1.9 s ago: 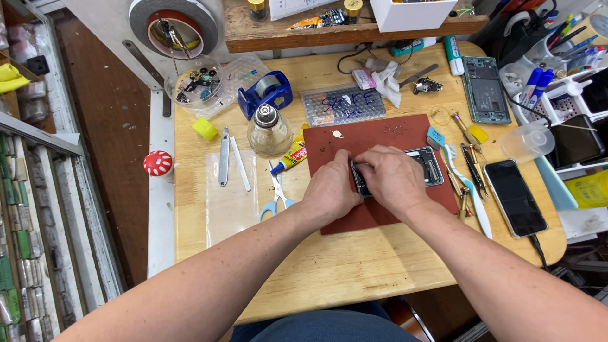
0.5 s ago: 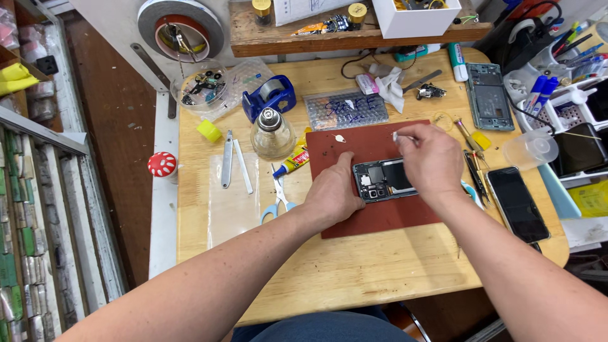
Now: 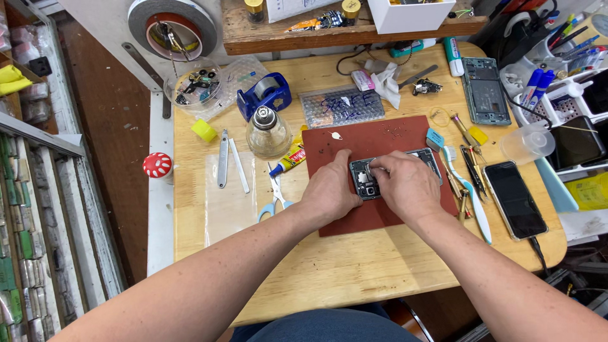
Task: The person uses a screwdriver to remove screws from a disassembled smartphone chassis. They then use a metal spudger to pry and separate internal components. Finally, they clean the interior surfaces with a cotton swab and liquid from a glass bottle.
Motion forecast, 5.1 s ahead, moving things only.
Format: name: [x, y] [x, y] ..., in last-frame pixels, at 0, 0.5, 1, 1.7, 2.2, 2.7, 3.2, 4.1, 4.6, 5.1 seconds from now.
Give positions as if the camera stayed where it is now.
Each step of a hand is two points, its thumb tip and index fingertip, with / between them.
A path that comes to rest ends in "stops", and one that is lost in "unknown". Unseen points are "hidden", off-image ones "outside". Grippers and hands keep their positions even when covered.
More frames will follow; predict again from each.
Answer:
small white cleaning wipe: [371, 170] [365, 176] [362, 172] [367, 168] [372, 166] [359, 161] [439, 120] [322, 184] [295, 175] [253, 108]
left hand: [359, 204]/[345, 153] [359, 205]/[346, 152] [359, 204]/[346, 153] [357, 204]/[346, 153] [359, 206]/[346, 154] [358, 204]/[346, 153] [358, 204]/[345, 149] [309, 178]/[312, 182] [289, 176]/[290, 176] [259, 133]/[241, 103]
right hand: [377, 174]/[375, 170] [373, 177]/[372, 174] [371, 179]/[366, 175] [367, 175]/[364, 171] [375, 170]/[372, 166] [361, 169]/[361, 166] [446, 115]/[442, 108] [317, 190]/[312, 182] [301, 182]/[297, 175] [254, 111]/[249, 103]

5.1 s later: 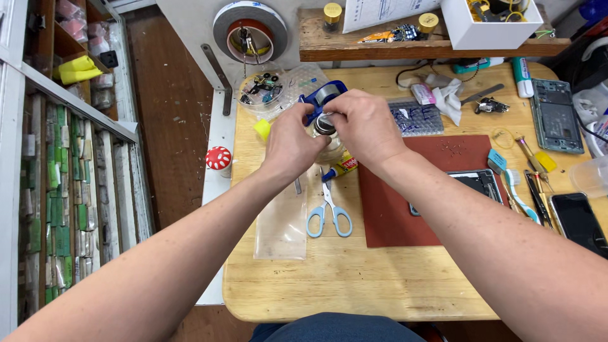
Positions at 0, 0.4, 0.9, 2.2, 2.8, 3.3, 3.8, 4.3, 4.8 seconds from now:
small white cleaning wipe: [328, 114] [368, 117] [492, 181] [492, 184] [493, 203] [503, 181] [491, 176] [489, 173] [496, 183]
left hand: [326, 139]/[312, 109] [326, 135]/[322, 119] [406, 223]/[405, 162] [413, 223]/[409, 178] [411, 225]/[407, 179] [413, 227]/[410, 179] [415, 225]/[409, 181] [417, 224]/[410, 178] [425, 221]/[422, 166]
right hand: [328, 117]/[325, 109] [378, 118]/[376, 108] [501, 185]/[497, 178] [502, 192]/[495, 186] [501, 207]/[498, 201] [505, 183]/[504, 179] [498, 179]/[496, 173] [501, 172]/[499, 167] [503, 183]/[506, 182]

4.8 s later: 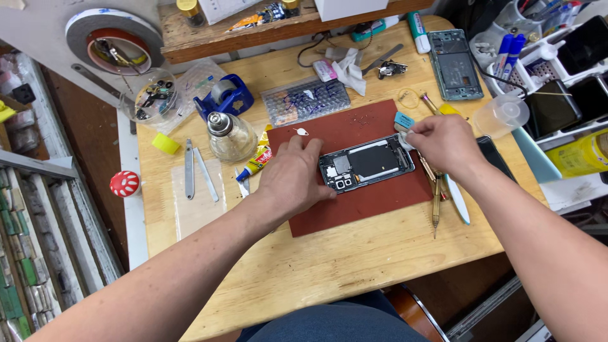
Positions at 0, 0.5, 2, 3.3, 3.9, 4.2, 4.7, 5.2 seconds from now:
small white cleaning wipe: [405, 141] [404, 147] [404, 136] [416, 159] [417, 150] [339, 110] [204, 121] [250, 111]
left hand: [332, 198]/[319, 144] [383, 181]/[370, 147] [388, 183]/[375, 147] [388, 182]/[375, 147] [395, 173]/[370, 113] [301, 136]/[301, 139] [229, 185]/[233, 186] [245, 187]/[248, 185]
right hand: [410, 139]/[414, 137] [406, 147]/[410, 145] [407, 137]/[410, 134] [417, 161]/[420, 160] [417, 148]/[418, 147] [345, 107]/[339, 98] [206, 119]/[203, 116] [250, 100]/[244, 89]

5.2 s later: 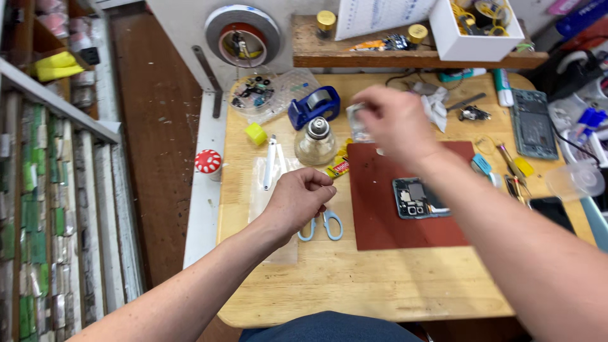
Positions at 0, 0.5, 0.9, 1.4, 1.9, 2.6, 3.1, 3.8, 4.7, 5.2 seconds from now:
opened smartphone with exposed battery and cameras: [439, 198] [436, 199] [438, 197] [440, 195] [439, 195] [439, 199] [439, 199] [439, 199] [430, 198] [420, 203]
small white cleaning wipe: [358, 122] [412, 170] [416, 179] [406, 176] [408, 174] [451, 177] [456, 176] [441, 176] [480, 232] [475, 226]
left hand: [334, 190]/[332, 189] [403, 224]/[391, 192] [408, 224]/[393, 188] [410, 221]/[392, 185] [409, 222]/[393, 181] [407, 224]/[401, 181] [407, 225]/[402, 180] [407, 225]/[401, 179] [426, 168]/[428, 166] [450, 193]/[436, 190]
right hand: [362, 112]/[359, 101] [413, 168]/[409, 163] [412, 179]/[407, 174] [409, 176]/[402, 173] [407, 174]/[404, 171] [448, 177]/[447, 173] [459, 176]/[456, 172] [444, 175]/[443, 171] [482, 225]/[472, 223] [478, 219]/[470, 218]

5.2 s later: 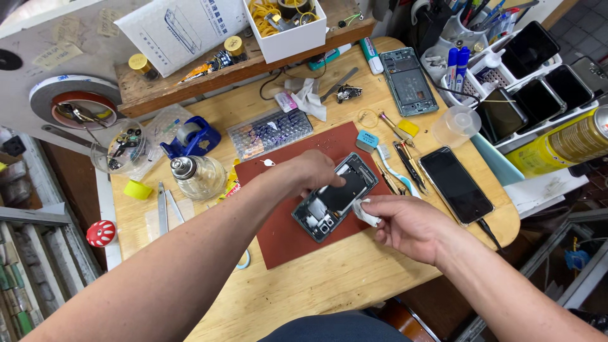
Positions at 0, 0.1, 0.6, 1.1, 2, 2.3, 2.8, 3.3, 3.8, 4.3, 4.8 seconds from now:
opened smartphone with exposed battery and cameras: [335, 198] [334, 199] [323, 190] [316, 198] [305, 202] stops
small white cleaning wipe: [366, 212] [373, 208] [389, 150] [343, 160] [301, 181] [291, 179] [350, 161] [345, 176] [348, 172] [362, 180] [363, 194]
left hand: [345, 183]/[336, 184] [343, 184]/[333, 186] [312, 197]/[315, 198] [306, 224]/[300, 219] [283, 224]/[262, 186] [283, 224]/[261, 182] [281, 221]/[264, 181] stops
right hand: [365, 204]/[362, 205] [377, 201]/[370, 197] [392, 142]/[385, 140] [342, 152]/[338, 153] [296, 178]/[297, 173] [291, 177]/[291, 173] [346, 160]/[347, 155] [342, 175]/[343, 170] [347, 171]/[348, 165] [357, 176]/[362, 174] [361, 188]/[366, 192]

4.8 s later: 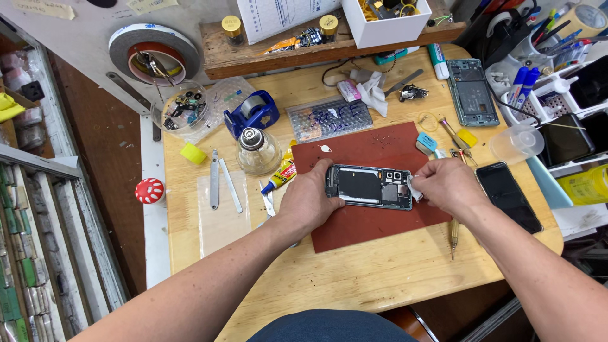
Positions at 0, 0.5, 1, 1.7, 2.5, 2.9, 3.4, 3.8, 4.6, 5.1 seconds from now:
small white cleaning wipe: [414, 188] [413, 180] [414, 190] [411, 216] [428, 193] [411, 208] [413, 194] [414, 184] [414, 187] [437, 191]
left hand: [343, 204]/[330, 162] [343, 206]/[329, 163] [343, 205]/[332, 163] [341, 205]/[327, 162] [382, 224]/[396, 197] [382, 211]/[393, 201] [383, 212]/[399, 200] [384, 214]/[402, 200] [385, 216]/[401, 198] [414, 197]/[404, 183]
right hand: [414, 182]/[418, 186] [413, 177]/[416, 180] [414, 184]/[417, 189] [412, 209]/[415, 213] [428, 187]/[428, 191] [415, 204]/[417, 204] [414, 188]/[420, 190] [413, 179]/[417, 182] [414, 181]/[418, 185] [448, 187]/[442, 177]

